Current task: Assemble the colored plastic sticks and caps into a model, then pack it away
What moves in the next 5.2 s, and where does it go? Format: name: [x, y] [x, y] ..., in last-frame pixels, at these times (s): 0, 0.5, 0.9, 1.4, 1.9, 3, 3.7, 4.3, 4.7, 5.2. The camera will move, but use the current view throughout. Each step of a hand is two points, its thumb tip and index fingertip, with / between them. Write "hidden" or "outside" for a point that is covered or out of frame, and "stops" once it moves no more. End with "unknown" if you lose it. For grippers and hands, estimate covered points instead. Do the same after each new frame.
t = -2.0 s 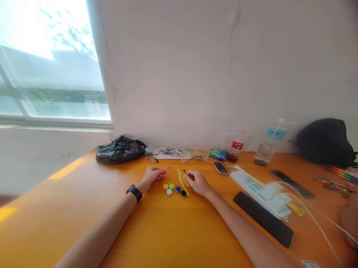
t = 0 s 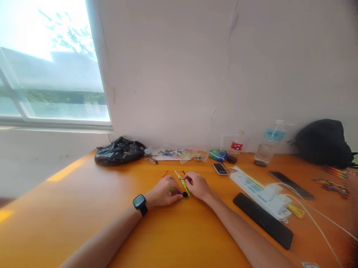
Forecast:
red stick with red cap: [165, 175] [165, 175] [165, 175] [165, 175] [165, 175] [165, 175] [165, 175] [165, 175] [169, 177] [175, 176]
blue plastic stick: [185, 179] [185, 169] [178, 169] [178, 177] [178, 179] [172, 167] [163, 164] [163, 170] [168, 171] [164, 168]
blue round cap: [180, 194] [176, 178] [174, 174] [175, 177] [176, 178] [170, 167] [164, 164] [162, 169] [166, 171] [164, 168]
left hand: [182, 197]/[182, 197] [179, 180]/[178, 178] [179, 178]/[178, 173] [177, 178]/[177, 176] [176, 176]/[179, 174] [169, 167]/[169, 167] [164, 165]/[162, 166] [163, 167]/[162, 169] [168, 169]/[165, 172] [165, 166]/[163, 169]
right hand: [187, 180]/[185, 182] [190, 170]/[187, 168] [182, 174]/[182, 171] [182, 177]/[180, 179] [184, 176]/[181, 178] [194, 165]/[188, 185] [189, 168]/[186, 184] [175, 186]/[171, 185] [175, 188]/[171, 188] [177, 185]/[174, 185]

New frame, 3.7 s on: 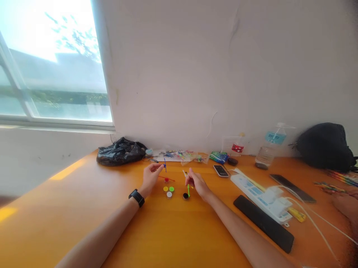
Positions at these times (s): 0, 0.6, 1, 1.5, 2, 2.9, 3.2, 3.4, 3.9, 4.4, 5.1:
red stick with red cap: [167, 179] [167, 179] [170, 178] [176, 177] stops
blue plastic stick: [165, 165] [164, 171] [168, 172] [165, 169] [165, 168] [173, 171] [177, 174] [172, 169] [168, 171] [166, 167] [165, 167]
blue round cap: [164, 165] [163, 170] [167, 172] [165, 169] [165, 169] [173, 171] [177, 174] [172, 169] [167, 171] [165, 167] [164, 166]
left hand: [165, 166]/[163, 167] [164, 168]/[163, 170] [169, 170]/[166, 173] [166, 167]/[164, 170] [165, 167]/[164, 170] [172, 170]/[173, 170] [176, 173]/[177, 173] [173, 170]/[173, 171] [168, 169]/[168, 170] [164, 166]/[166, 166] [163, 165]/[164, 164]
right hand: [190, 169]/[186, 186] [176, 188]/[171, 187] [176, 189]/[171, 189] [178, 186]/[174, 186] [176, 187]/[172, 181] [185, 174]/[180, 171] [190, 166]/[187, 182] [195, 164]/[197, 186] [193, 165]/[196, 187] [193, 165]/[195, 187] [191, 167]/[191, 187]

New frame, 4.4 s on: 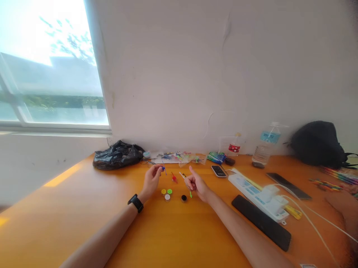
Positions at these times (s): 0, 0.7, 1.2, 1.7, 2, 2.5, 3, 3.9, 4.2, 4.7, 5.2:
blue plastic stick: [164, 169] [163, 168] [163, 168] [168, 171] [170, 171] [170, 171] [170, 171] [169, 173] [167, 174] [168, 170] [173, 174]
blue round cap: [163, 169] [162, 168] [162, 168] [167, 170] [170, 171] [169, 170] [170, 171] [168, 173] [167, 174] [167, 169] [173, 174]
left hand: [162, 167]/[164, 168] [160, 167]/[161, 166] [163, 168]/[162, 167] [167, 169]/[167, 170] [169, 171]/[169, 171] [169, 171]/[169, 171] [169, 171]/[170, 172] [168, 173]/[168, 173] [167, 173]/[167, 173] [165, 169]/[166, 169] [171, 174]/[173, 174]
right hand: [191, 166]/[193, 188] [189, 167]/[190, 189] [189, 168]/[186, 187] [186, 170]/[181, 180] [185, 170]/[179, 176] [180, 183]/[176, 169] [184, 187]/[180, 193] [185, 188]/[184, 194] [185, 189]/[183, 194] [185, 186]/[181, 191] [177, 182]/[173, 174]

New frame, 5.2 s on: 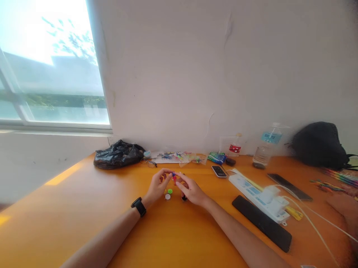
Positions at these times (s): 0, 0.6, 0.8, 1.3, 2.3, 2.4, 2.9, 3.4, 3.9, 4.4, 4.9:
blue plastic stick: [173, 174] [173, 173] [173, 173] [173, 173] [170, 172] [170, 172] [170, 172] [170, 171] [169, 171] [168, 171] [163, 165]
blue round cap: [173, 174] [172, 173] [173, 174] [172, 173] [170, 172] [170, 172] [170, 172] [169, 171] [169, 171] [167, 171] [162, 165]
left hand: [172, 174]/[173, 174] [171, 173]/[172, 173] [171, 173]/[172, 174] [170, 173]/[172, 173] [168, 171]/[170, 172] [168, 171]/[170, 172] [168, 171]/[170, 172] [167, 170]/[169, 171] [167, 171]/[168, 171] [166, 169]/[167, 169] [161, 165]/[162, 164]
right hand: [177, 182]/[173, 174] [179, 183]/[177, 187] [176, 186]/[174, 187] [177, 182]/[173, 183] [179, 181]/[176, 173] [178, 182]/[175, 175] [178, 181]/[174, 176] [189, 165]/[194, 184] [192, 164]/[196, 186] stops

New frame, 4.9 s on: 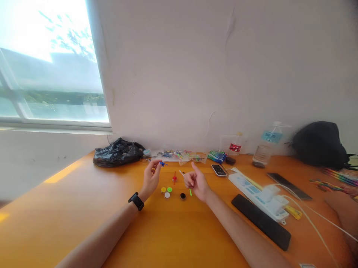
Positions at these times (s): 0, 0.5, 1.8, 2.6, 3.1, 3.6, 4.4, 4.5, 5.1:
blue plastic stick: [163, 164] [154, 174] [156, 172] [156, 172] [156, 172] [156, 172] hidden hidden hidden
blue round cap: [162, 164] [154, 174] [156, 173] [156, 173] [156, 173] hidden hidden hidden hidden
green plastic stick: [190, 191] [190, 191] [188, 170] [171, 177] [179, 178] [174, 178] [174, 173] stops
green round cap: [169, 189] [169, 189] [170, 189] [173, 179] [174, 179] [174, 178] [174, 173] stops
left hand: [161, 163]/[162, 162] [153, 162]/[159, 168] [171, 189]/[174, 189] [179, 183]/[176, 178] [178, 181]/[178, 178] [177, 179]/[176, 177] [173, 174]/[174, 175] stops
right hand: [193, 163]/[195, 184] [187, 169]/[187, 177] [191, 173]/[190, 175] [177, 178]/[175, 177] [177, 179]/[176, 180] [177, 178]/[178, 179] [182, 171]/[179, 168] [185, 169]/[181, 166] [199, 161]/[196, 185]

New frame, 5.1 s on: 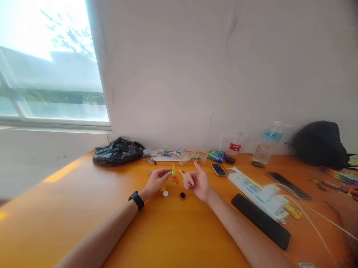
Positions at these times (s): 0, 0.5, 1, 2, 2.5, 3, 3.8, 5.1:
left hand: [174, 174]/[175, 173] [169, 167]/[171, 165] [172, 173]/[173, 173] [171, 172]/[171, 173] [169, 170]/[169, 171] [172, 172]/[172, 172] stops
right hand: [199, 161]/[196, 184] [198, 161]/[196, 184] [195, 162]/[194, 185] [194, 162]/[195, 182] [191, 163]/[188, 180] [187, 166]/[186, 185] [191, 163]/[186, 181] [195, 162]/[183, 167]

